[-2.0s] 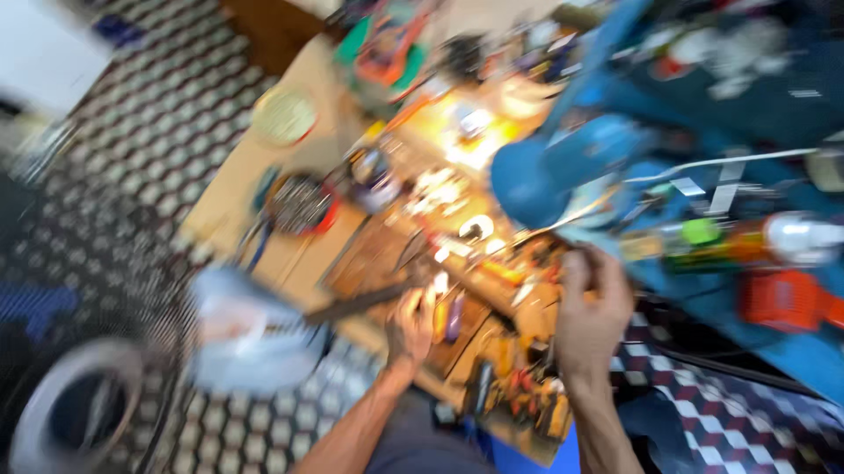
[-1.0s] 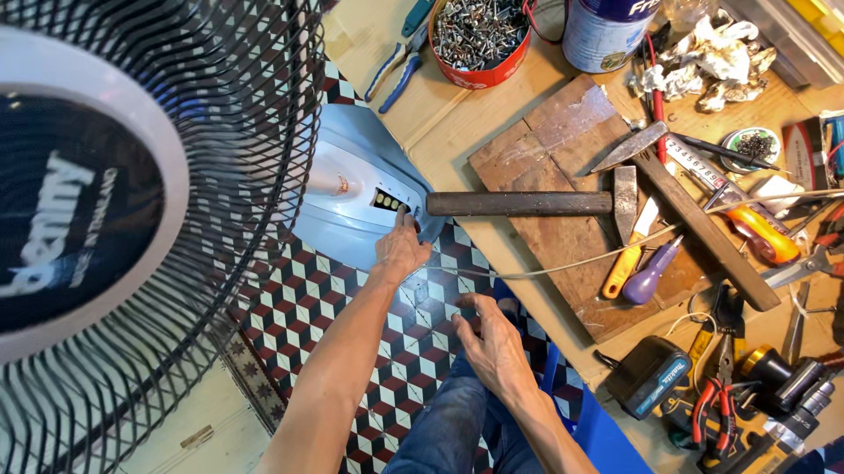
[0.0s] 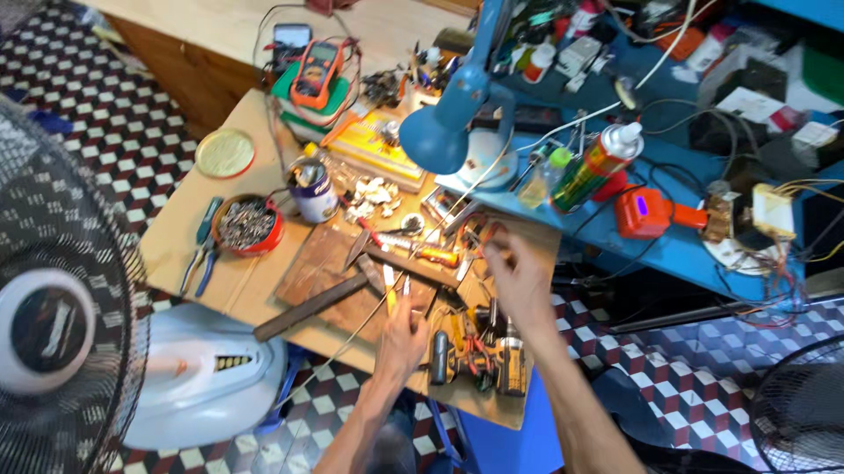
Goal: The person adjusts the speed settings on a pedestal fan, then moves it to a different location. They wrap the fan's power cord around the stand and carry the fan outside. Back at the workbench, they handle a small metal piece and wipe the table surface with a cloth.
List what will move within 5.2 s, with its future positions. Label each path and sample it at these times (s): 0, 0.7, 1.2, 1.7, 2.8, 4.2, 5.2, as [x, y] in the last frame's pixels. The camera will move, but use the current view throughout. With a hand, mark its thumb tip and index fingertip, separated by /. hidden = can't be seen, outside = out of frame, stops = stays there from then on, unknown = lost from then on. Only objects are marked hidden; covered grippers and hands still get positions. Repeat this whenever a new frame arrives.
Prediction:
beige power cord with plug: [382, 305] [517, 166] [522, 168] [526, 163] [457, 245] [493, 324] outside
left hand: [421, 320]/[419, 306] [450, 175]/[449, 156] [472, 146]/[476, 126] [471, 145]/[479, 127] [426, 362]/[413, 328] [316, 383]/[311, 383] outside
right hand: [488, 249]/[491, 239] [518, 136]/[509, 122] [511, 140]/[511, 136] [517, 133]/[524, 129] [522, 283]/[536, 277] [647, 373]/[649, 385] [475, 409]/[471, 411]

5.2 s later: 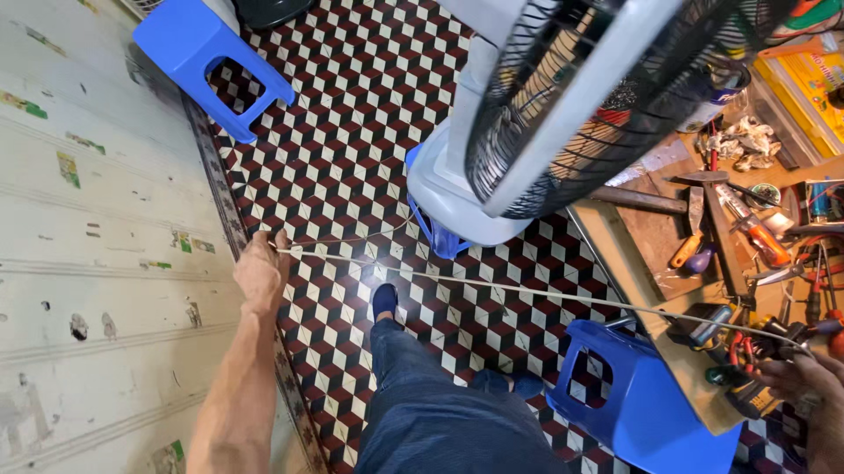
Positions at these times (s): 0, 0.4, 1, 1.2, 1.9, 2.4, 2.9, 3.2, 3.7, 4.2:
white pedestal fan with black grille: [554, 99] [554, 99] [554, 99] [554, 99] [557, 50] [558, 42] [569, 13] outside outside outside
beige power cord with plug: [514, 288] [404, 257] [332, 207] [343, 151] [332, 89] [346, 77] [422, 60] [443, 95] [398, 64] outside
left hand: [280, 235]/[269, 244] [249, 170]/[260, 173] [280, 146]/[289, 147] [286, 124]/[295, 128] [282, 40]/[284, 35] outside outside outside [456, 1]/[449, 30] outside/[503, 47]
right hand: [799, 355]/[779, 354] [624, 379]/[614, 373] [426, 129]/[430, 120] [440, 80]/[488, 89] [505, 68]/[528, 86] [489, 65]/[518, 79] [470, 45]/[509, 54] [471, 84]/[465, 102] [306, 47]/[357, 69] outside

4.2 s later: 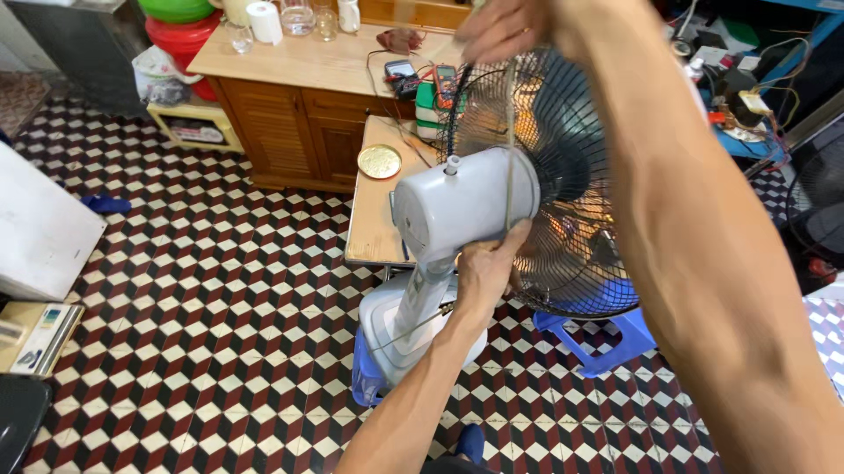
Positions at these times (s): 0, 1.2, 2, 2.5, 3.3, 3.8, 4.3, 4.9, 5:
white pedestal fan with black grille: [488, 204] [472, 221] [464, 237] [477, 225] [488, 212] [487, 216] [466, 220] [481, 237] [492, 233]
beige power cord with plug: [510, 145] [461, 221] [444, 231] [461, 221] [479, 237] [482, 240] [485, 241] [494, 276] [511, 274]
left hand: [527, 228]/[531, 259] [444, 320]/[435, 293] [444, 297]/[444, 285] [446, 294]/[440, 279] [469, 297]/[469, 273] [474, 299]/[478, 285] [479, 346]/[488, 332] [510, 334]/[497, 368] [515, 324]/[497, 351]
right hand: outside/[462, 1] [441, 280]/[441, 268] [434, 285]/[428, 273] [439, 245]/[435, 247] [557, 338]/[543, 319] [475, 286]/[475, 279] [481, 305]/[489, 305] [531, 312]/[519, 316] [562, 302]/[550, 307]

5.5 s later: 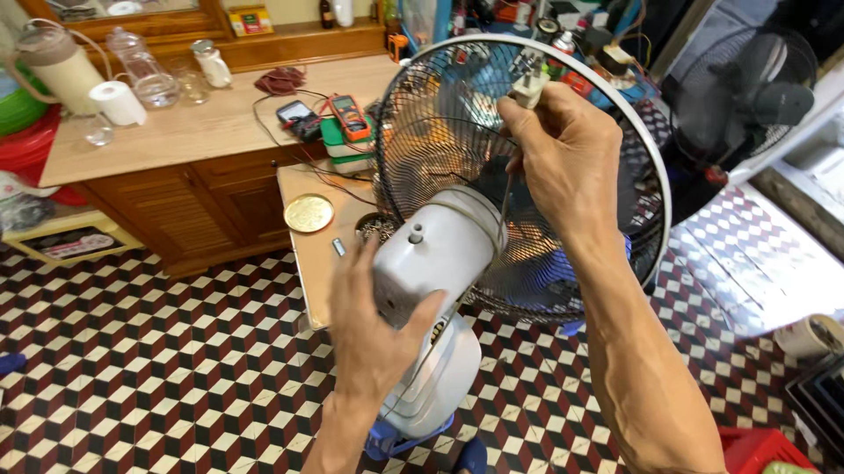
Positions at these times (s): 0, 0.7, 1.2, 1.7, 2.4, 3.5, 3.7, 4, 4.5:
white pedestal fan with black grille: [462, 237] [452, 240] [457, 267] [446, 310] [746, 369] outside outside outside outside
beige power cord with plug: [504, 211] outside stops
left hand: [435, 302]/[371, 247] [430, 303]/[367, 240] [350, 370]/[355, 352] [387, 412]/[363, 367] [657, 445]/[654, 391] outside outside outside outside
right hand: [504, 101]/[505, 102] [544, 112]/[535, 114] [527, 194]/[489, 187] [598, 288]/[468, 255] outside outside outside outside outside

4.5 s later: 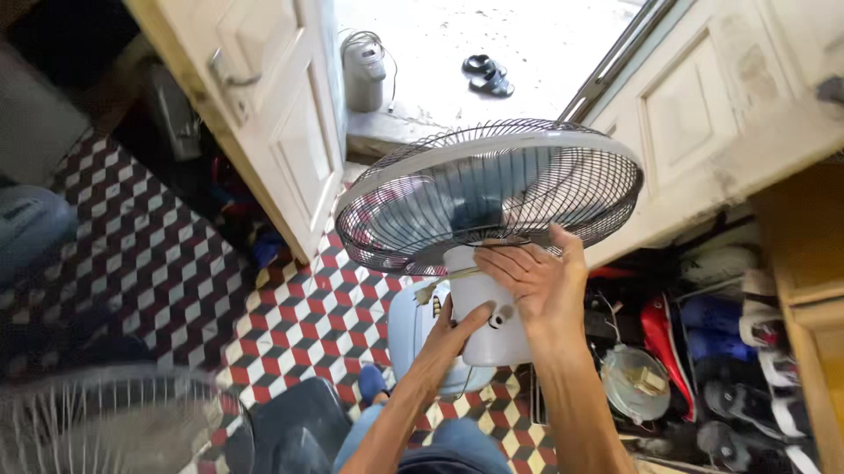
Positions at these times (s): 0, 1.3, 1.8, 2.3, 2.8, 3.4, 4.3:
white pedestal fan with black grille: [475, 257] [498, 178] [521, 202] [560, 217] [564, 213] [587, 228] [640, 199]
left hand: [487, 307]/[460, 290] [497, 219]/[474, 209] [523, 240]/[504, 234] [563, 253]/[548, 246] [564, 252]/[542, 244] [598, 180]/[597, 152] [526, 307]/[544, 313]
right hand: [560, 225]/[501, 239] [529, 176]/[515, 177] [542, 206]/[538, 209] [581, 224]/[581, 227] [592, 224]/[590, 221] [593, 290]/[587, 310] [486, 344]/[488, 366]

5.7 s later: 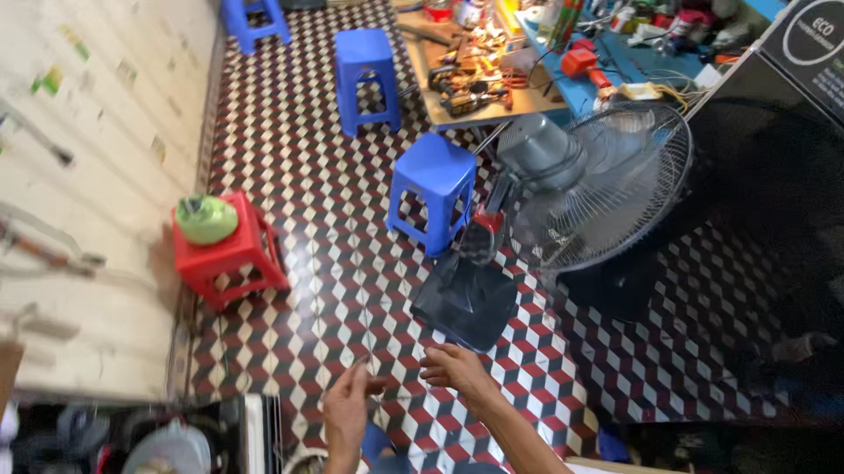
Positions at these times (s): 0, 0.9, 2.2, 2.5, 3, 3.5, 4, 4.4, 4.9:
large hammer with dark handle: [425, 33] [425, 33] [425, 33] [425, 33] [425, 33] [423, 39] [417, 21] [407, 6] outside
small pointed hammer with wooden handle: hidden [457, 22] [457, 22] [457, 22] [457, 22] [457, 22] [455, 23] [454, 35] [458, 57]
left hand: [360, 368]/[372, 364] [378, 166]/[384, 176] [328, 55]/[333, 61] [343, 3]/[351, 23] outside/[391, 4] [398, 13]/[408, 6] outside outside outside
right hand: [432, 347]/[424, 352] [477, 137]/[478, 144] [383, 29]/[385, 45] [406, 22]/[408, 33] [429, 5]/[430, 18] [429, 4]/[429, 17] [445, 20]/[453, 26] [449, 35]/[456, 37] [437, 54]/[430, 63]

